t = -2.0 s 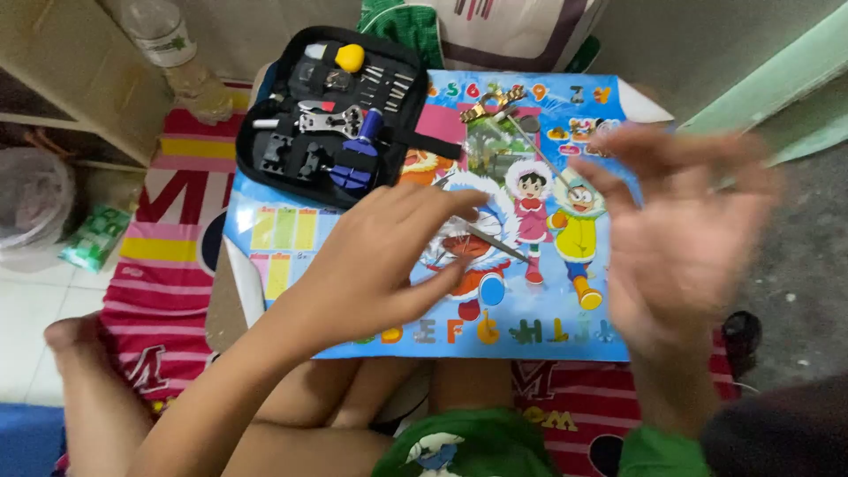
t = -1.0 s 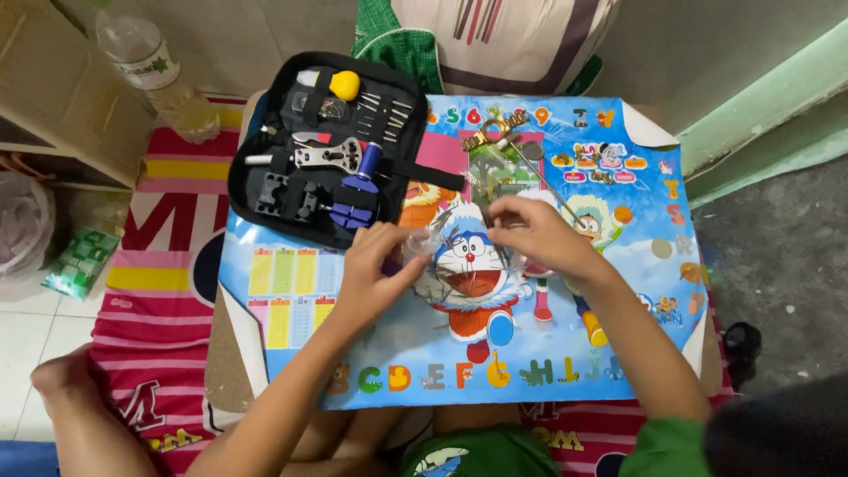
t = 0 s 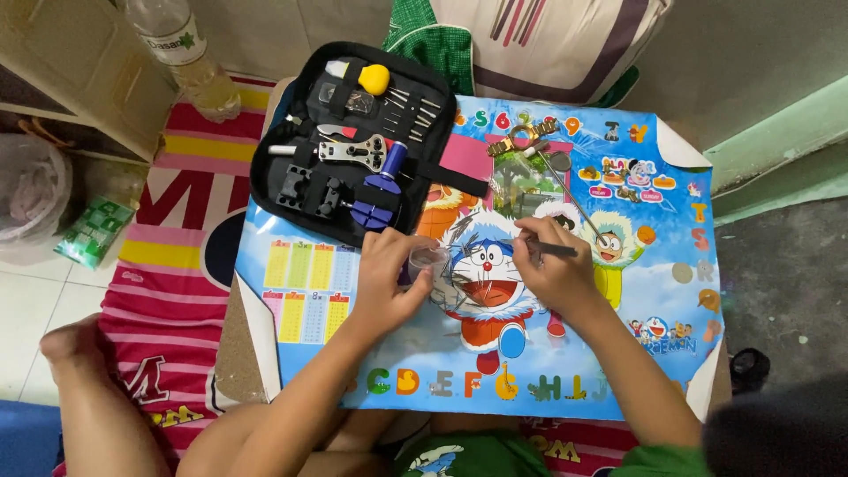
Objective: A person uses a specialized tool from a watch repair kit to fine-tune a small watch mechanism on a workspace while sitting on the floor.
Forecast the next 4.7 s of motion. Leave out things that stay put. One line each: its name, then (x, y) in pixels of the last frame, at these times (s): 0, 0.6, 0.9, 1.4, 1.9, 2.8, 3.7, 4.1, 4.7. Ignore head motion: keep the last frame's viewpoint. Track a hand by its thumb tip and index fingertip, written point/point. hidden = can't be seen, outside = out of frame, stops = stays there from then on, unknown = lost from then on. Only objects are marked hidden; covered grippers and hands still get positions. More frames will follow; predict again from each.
metal tweezers: (546, 248) (531, 257) (519, 250) (520, 248) (514, 254) (548, 295) (523, 223) (517, 221) (514, 218)
small clear round plastic container: (425, 260) (428, 260) (429, 263) (424, 258) (425, 259) (456, 272) (451, 273) (426, 256) (433, 258)
left hand: (432, 267)/(437, 254) (435, 268)/(437, 257) (435, 271)/(437, 256) (428, 265)/(434, 249) (432, 267)/(437, 250) (459, 289)/(459, 262) (457, 289)/(457, 262) (435, 262)/(435, 245) (440, 264)/(439, 251)
right hand: (515, 237)/(516, 225) (506, 247)/(512, 214) (504, 246)/(510, 213) (499, 242)/(503, 213) (499, 245)/(497, 219) (506, 278)/(521, 259) (497, 219)/(492, 213) stops

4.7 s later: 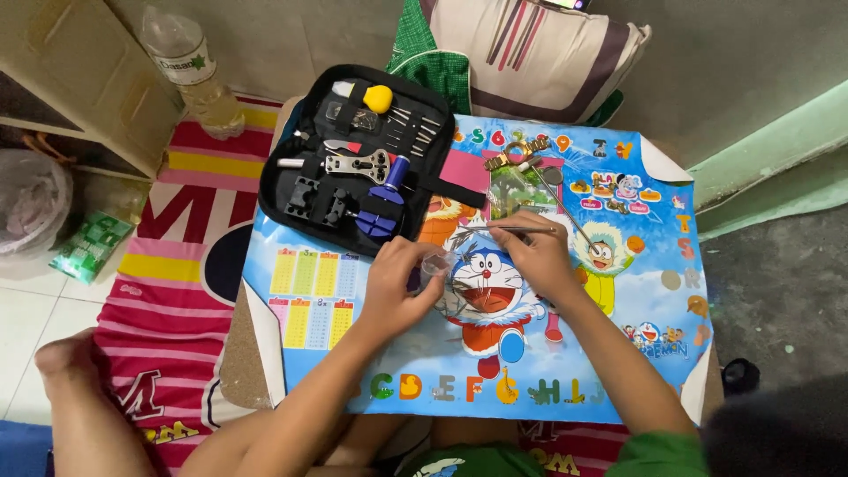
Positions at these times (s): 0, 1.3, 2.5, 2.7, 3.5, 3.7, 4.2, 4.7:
metal tweezers: (511, 229) (511, 233) (540, 256) (549, 268) (523, 242) (513, 242) stops
small clear round plastic container: (436, 265) (442, 270) (447, 271) (446, 269) (449, 271) (447, 271) (419, 266) (424, 267)
left hand: (443, 271)/(442, 259) (449, 280)/(450, 264) (454, 281)/(454, 263) (452, 281)/(452, 261) (455, 280)/(455, 262) (456, 281)/(457, 262) (431, 261)/(433, 250) (436, 265)/(435, 253)
right hand: (492, 228)/(486, 226) (492, 231)/(489, 229) (514, 247)/(503, 242) (521, 263)/(507, 256) (501, 248)/(496, 238) (491, 244)/(487, 234) (491, 241)/(483, 232) (490, 239)/(479, 231)

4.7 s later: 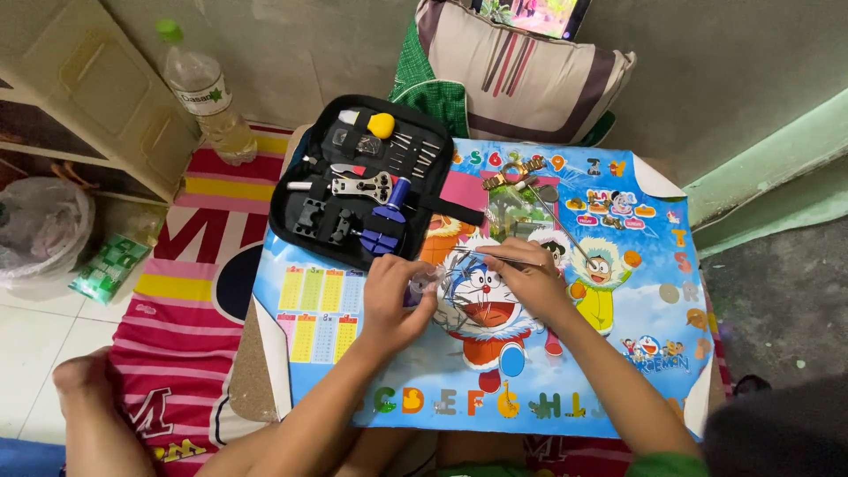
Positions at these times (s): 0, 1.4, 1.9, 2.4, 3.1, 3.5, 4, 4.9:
metal tweezers: (505, 258) (513, 245) (503, 248) (527, 253) (530, 229) (514, 242) (531, 251) (512, 349)
small clear round plastic container: (423, 284) (436, 284) stops
left hand: (434, 281)/(433, 269) (448, 288)/(442, 269) (447, 288)/(446, 271) stops
right hand: (487, 257)/(476, 249) (490, 246)/(484, 239) (489, 247)/(482, 242) (511, 248)/(495, 257) (506, 226)/(502, 226) (493, 235)/(498, 250) (501, 237)/(498, 260) (487, 369)/(519, 362)

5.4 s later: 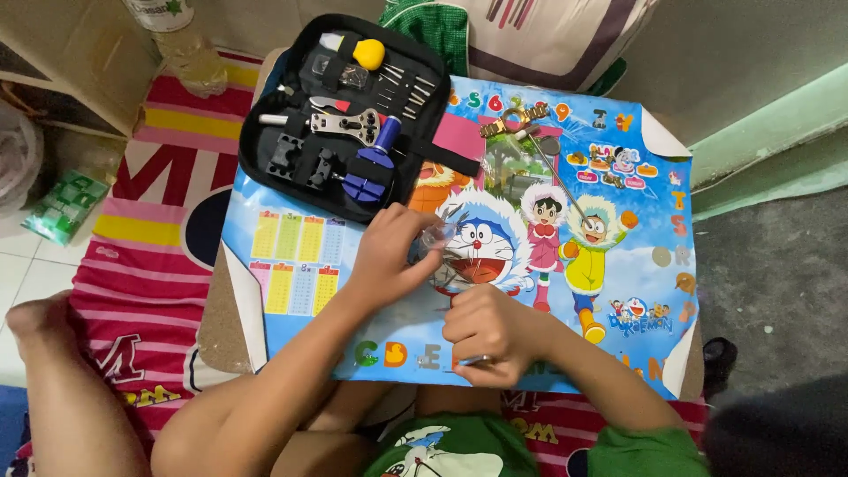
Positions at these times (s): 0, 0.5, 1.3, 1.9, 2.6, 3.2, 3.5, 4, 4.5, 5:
metal tweezers: (474, 358) (469, 363) (515, 257) (521, 252) (571, 230) (548, 236) (543, 236) (541, 233) (534, 224) (526, 243)
right hand: (450, 364)/(487, 355) (455, 366)/(480, 357) (503, 254)/(492, 278) (505, 241)/(488, 269) (544, 219)/(551, 252) (508, 228)/(538, 256) (507, 229)/(533, 256) (511, 222)/(533, 253) (514, 223)/(527, 253) (510, 233)/(529, 263)

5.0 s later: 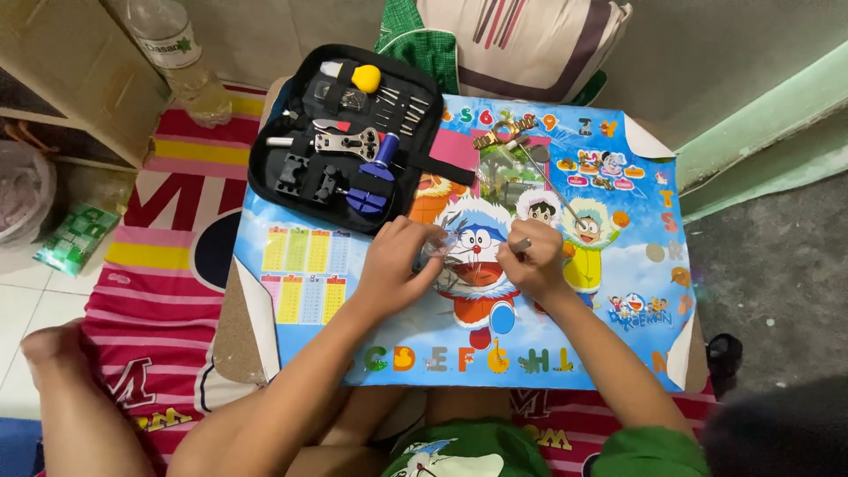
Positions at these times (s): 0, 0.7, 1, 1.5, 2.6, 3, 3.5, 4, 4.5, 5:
metal tweezers: (519, 245) (531, 230) (527, 236) (540, 226) (540, 229) (539, 243) (526, 254) (518, 261) (525, 236) (558, 226)
small clear round plastic container: (436, 245) (432, 243) (432, 246) (434, 246) (437, 248) (439, 249) (436, 251) (439, 248) (442, 247) (454, 259)
left hand: (442, 251)/(445, 237) (442, 250)/(443, 235) (442, 251)/(444, 236) (442, 253)/(443, 237) (443, 254)/(445, 238) (442, 256)/(445, 238) (444, 258)/(445, 238) (443, 256)/(444, 239) (444, 257)/(445, 241) (453, 276)/(455, 253)
right hand: (504, 237)/(523, 264) (517, 227)/(522, 257) (513, 228)/(517, 257) (518, 225)/(522, 254) (520, 228)/(522, 252) (510, 244)/(520, 268) (501, 251)/(519, 270) (498, 252)/(521, 271) (502, 235)/(518, 266) (526, 218)/(529, 246)

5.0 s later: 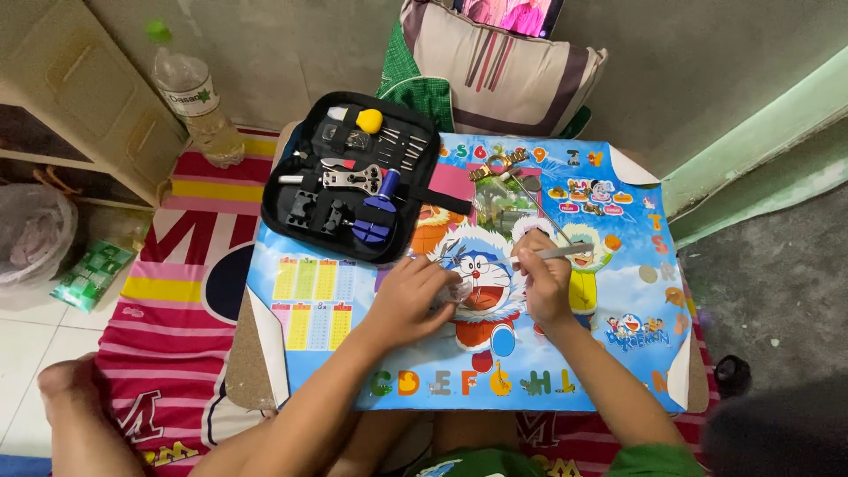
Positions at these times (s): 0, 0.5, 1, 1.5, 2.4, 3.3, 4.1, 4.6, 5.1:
metal tweezers: (554, 253) (522, 286) (525, 289) (515, 289) (537, 275) (520, 276) (511, 283) (510, 290) (537, 321)
small clear round plastic container: (457, 285) (455, 284) (450, 282) (450, 282) (450, 284) (442, 275) stops
left hand: (456, 302)/(458, 280) (457, 296)/(455, 275) (460, 296)/(458, 265) (462, 298)/(459, 265) (463, 301)/(459, 269) (459, 291)/(452, 258) (457, 291)/(452, 262) stops
right hand: (523, 246)/(527, 273) (498, 280)/(506, 303) (494, 279)/(522, 298) (488, 278)/(514, 296) (519, 261)/(513, 290) (499, 267)/(505, 292) (485, 274)/(506, 293) (483, 279)/(503, 297) (517, 308)/(512, 316)

